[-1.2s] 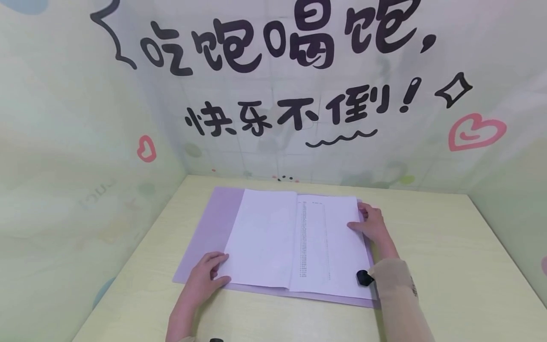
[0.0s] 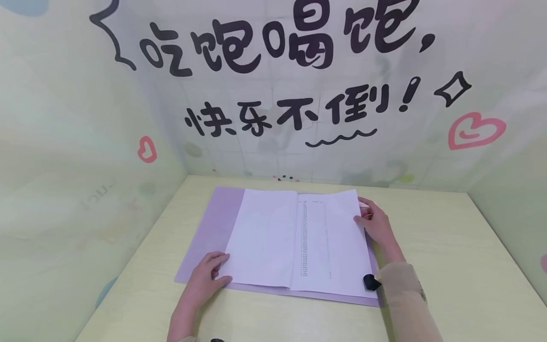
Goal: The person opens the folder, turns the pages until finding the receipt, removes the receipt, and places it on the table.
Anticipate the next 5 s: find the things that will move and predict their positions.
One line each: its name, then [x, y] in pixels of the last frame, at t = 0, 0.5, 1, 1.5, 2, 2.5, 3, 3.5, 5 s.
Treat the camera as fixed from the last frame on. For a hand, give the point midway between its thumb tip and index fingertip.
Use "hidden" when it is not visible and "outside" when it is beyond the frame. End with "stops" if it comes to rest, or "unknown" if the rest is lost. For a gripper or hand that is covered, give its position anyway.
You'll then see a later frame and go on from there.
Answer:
white sheet with printed table: [332, 242] [332, 241] [332, 238] [330, 231] [315, 226] [294, 226] [277, 232] [256, 236] [260, 241]
right hand: [349, 207] [349, 205] [347, 203] [343, 190] [317, 176] [286, 170] [258, 176] [240, 197] [238, 217]

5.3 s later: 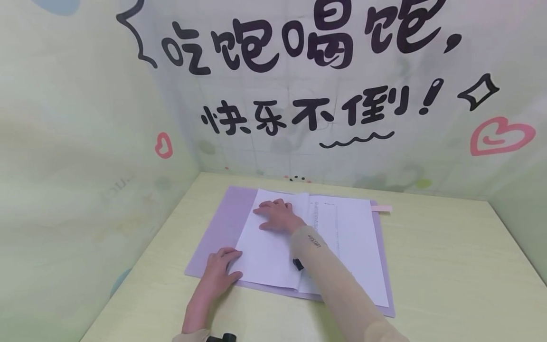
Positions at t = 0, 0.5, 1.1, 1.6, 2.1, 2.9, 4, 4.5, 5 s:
right hand: [249, 218] [250, 218] [250, 218] [254, 215] [276, 197] [344, 196] [361, 217] stops

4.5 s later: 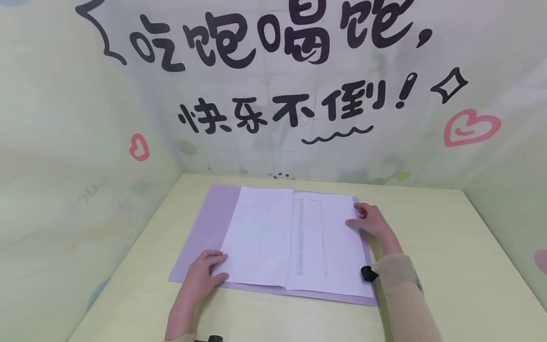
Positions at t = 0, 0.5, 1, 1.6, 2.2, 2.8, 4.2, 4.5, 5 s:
white sheet with printed table: [326, 244] [326, 243] [327, 242] [328, 242] [327, 242] [327, 239] [298, 229] [286, 230] [274, 232]
right hand: [343, 213] [344, 213] [344, 209] [345, 210] [348, 211] [346, 213] [301, 171] [284, 168] [263, 171]

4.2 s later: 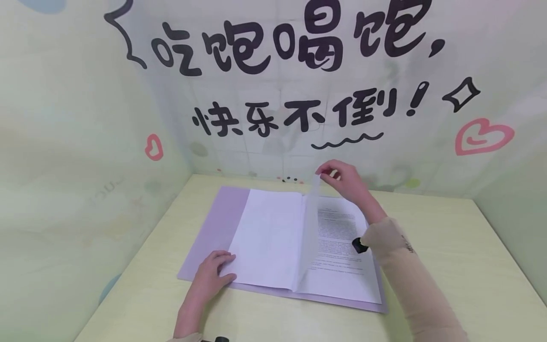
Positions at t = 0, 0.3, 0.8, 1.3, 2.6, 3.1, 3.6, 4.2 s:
white sheet with printed table: [309, 231] [297, 231] [284, 234] [264, 237] stops
right hand: [311, 174] [294, 172] [274, 174] [251, 190] [241, 215] [241, 217] stops

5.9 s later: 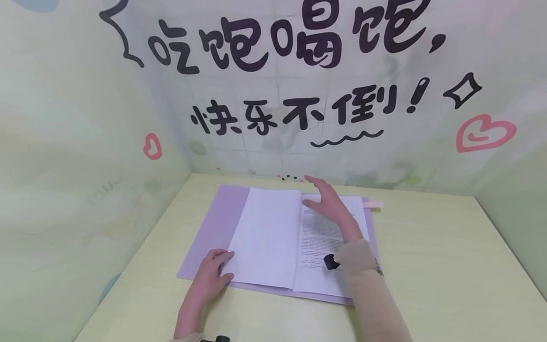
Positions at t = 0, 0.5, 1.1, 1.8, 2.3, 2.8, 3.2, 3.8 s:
white sheet with text paragraphs: [332, 244] [332, 244] [332, 244] [332, 244] [332, 244] [332, 244] [332, 244] [342, 258]
right hand: [296, 188] [324, 190] [344, 203] [351, 214] stops

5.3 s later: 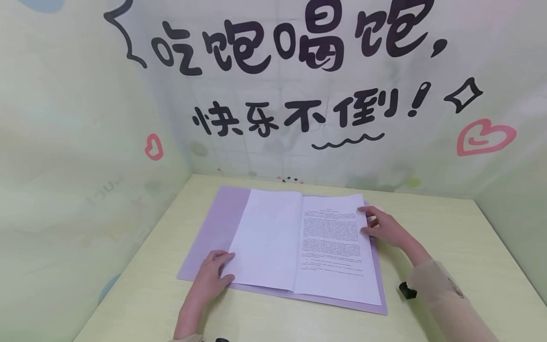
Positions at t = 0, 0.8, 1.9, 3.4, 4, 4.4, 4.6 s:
white sheet with text paragraphs: [336, 247] [337, 244] [326, 236] [280, 236] [265, 235] [263, 238] [261, 238]
right hand: [352, 219] [358, 220] [337, 190] [269, 182] [249, 197] [246, 202] [245, 205]

